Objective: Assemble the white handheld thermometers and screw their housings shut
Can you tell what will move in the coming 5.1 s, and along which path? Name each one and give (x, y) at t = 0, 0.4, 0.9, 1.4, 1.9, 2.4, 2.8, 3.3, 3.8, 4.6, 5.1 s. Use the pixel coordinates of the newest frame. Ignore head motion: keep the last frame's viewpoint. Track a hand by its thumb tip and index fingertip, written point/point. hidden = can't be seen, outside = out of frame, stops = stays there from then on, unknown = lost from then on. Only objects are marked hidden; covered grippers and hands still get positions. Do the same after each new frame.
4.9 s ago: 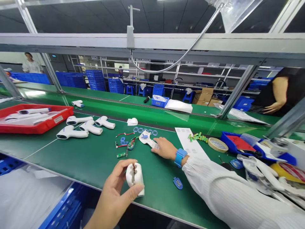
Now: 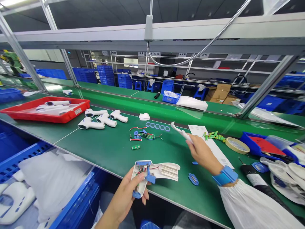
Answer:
white handheld thermometer: (150, 173) (152, 177) (176, 196) (178, 197) (175, 196) (176, 199) (188, 217) (195, 213) (173, 201) (167, 210) (168, 216)
white housing half: (182, 132) (192, 188) (182, 202) (182, 202) (178, 201) (178, 203) (188, 222) (196, 218) (174, 201) (166, 213) (168, 220)
blue battery cover: (193, 179) (193, 179) (193, 179) (193, 179) (193, 179) (193, 179) (193, 179) (193, 179) (193, 179) (192, 191) (185, 215)
left hand: (145, 170)/(147, 169) (154, 174)/(155, 165) (165, 195)/(169, 176) (176, 205)/(170, 178) (177, 203)/(166, 178) (176, 210)/(169, 181) outside/(186, 201) (196, 223)/(186, 197) (169, 197)/(157, 172) (176, 214)/(170, 203) (181, 228)/(177, 216)
right hand: (187, 141)/(184, 135) (215, 196)/(198, 180) (199, 209)/(185, 193) (199, 206)/(195, 202) (202, 210)/(197, 192) (201, 208)/(193, 190) (195, 228)/(192, 187) (211, 213)/(192, 192) (182, 216)/(173, 195) (195, 185)/(188, 180) (190, 207)/(183, 207)

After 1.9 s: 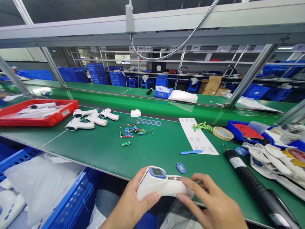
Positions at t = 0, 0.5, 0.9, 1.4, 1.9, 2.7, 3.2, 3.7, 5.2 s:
white handheld thermometer: (160, 185) (159, 187) (168, 202) (173, 197) (157, 190) (153, 199) (154, 204) (157, 204) (156, 180)
white housing half: (162, 189) (161, 191) (168, 206) (174, 202) (158, 190) (152, 202) (154, 207) (157, 207) (157, 180)
blue battery cover: (181, 168) (181, 168) (181, 168) (181, 168) (181, 168) (177, 179) (168, 201) (167, 199) hidden
left hand: (159, 191)/(154, 170) (158, 197)/(156, 172) (172, 216)/(170, 188) (173, 206)/(167, 184) (153, 187)/(143, 165) (161, 201)/(157, 192) (165, 213)/(163, 202) (168, 210)/(167, 201) (150, 142)/(156, 168)
right hand: (184, 195)/(181, 179) (183, 193)/(176, 178) (175, 211)/(174, 175) (188, 196)/(175, 179) (165, 202)/(159, 185) (178, 173)/(173, 169) (170, 193)/(166, 194) (163, 207)/(156, 189) (135, 223)/outside

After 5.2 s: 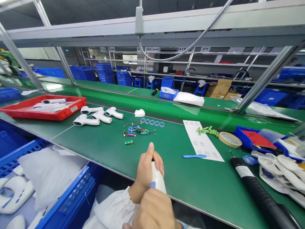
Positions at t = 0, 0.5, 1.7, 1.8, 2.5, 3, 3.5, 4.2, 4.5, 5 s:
white handheld thermometer: (157, 180) (167, 168) (165, 159) (165, 159) (166, 159) (164, 159) (164, 158) (163, 159) (164, 155) (162, 162)
white housing half: (158, 180) (166, 168) hidden hidden hidden hidden hidden hidden hidden hidden
blue battery cover: hidden (196, 191) (193, 189) (193, 189) (194, 190) (191, 190) (191, 190) (190, 190) (171, 150) (163, 150)
black electric screwdriver: (261, 194) (261, 194) outside outside (303, 165) (236, 151) (222, 146) (276, 157) (252, 197) hidden
left hand: (154, 142)/(158, 168) (176, 142)/(163, 150) (192, 174)/(194, 173) (191, 173)/(194, 175) (189, 185)/(190, 170) (184, 189)/(184, 173) (184, 190)/(184, 173) (183, 189)/(187, 173) (172, 152)/(173, 147) unknown
right hand: (134, 219)/outside (247, 192)/(237, 187) unknown

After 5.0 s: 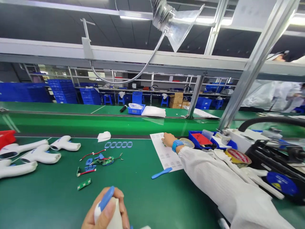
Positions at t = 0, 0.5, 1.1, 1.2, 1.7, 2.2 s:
white handheld thermometer: (121, 204) (116, 220) outside outside outside outside
blue battery cover: (120, 186) (110, 191) (127, 191) (127, 191) (121, 200) (122, 197)
pair of green batteries: hidden (157, 143) (137, 200) (138, 205) (136, 203) (125, 219)
right hand: (160, 139)/(162, 137) (153, 141)/(153, 140) (124, 205)/(131, 192) (121, 208)/(132, 191) (120, 191)/(129, 193) (130, 197)/(128, 205)

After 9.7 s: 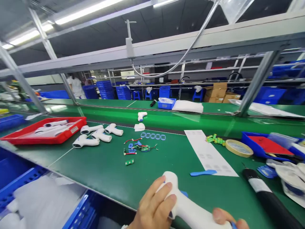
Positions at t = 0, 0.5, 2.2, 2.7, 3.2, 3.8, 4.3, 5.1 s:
black electric screwdriver: (272, 205) (272, 205) (293, 227) outside (221, 154) (205, 155) (255, 154) outside
white handheld thermometer: (187, 207) (179, 178) (165, 182) stops
left hand: (166, 203)/(173, 197) (176, 188)/(181, 182) (205, 218)/(200, 193) (188, 209)/(188, 190) (191, 211)/(188, 189) (192, 212)/(187, 189) (198, 219)/(190, 190) (192, 211)/(187, 188)

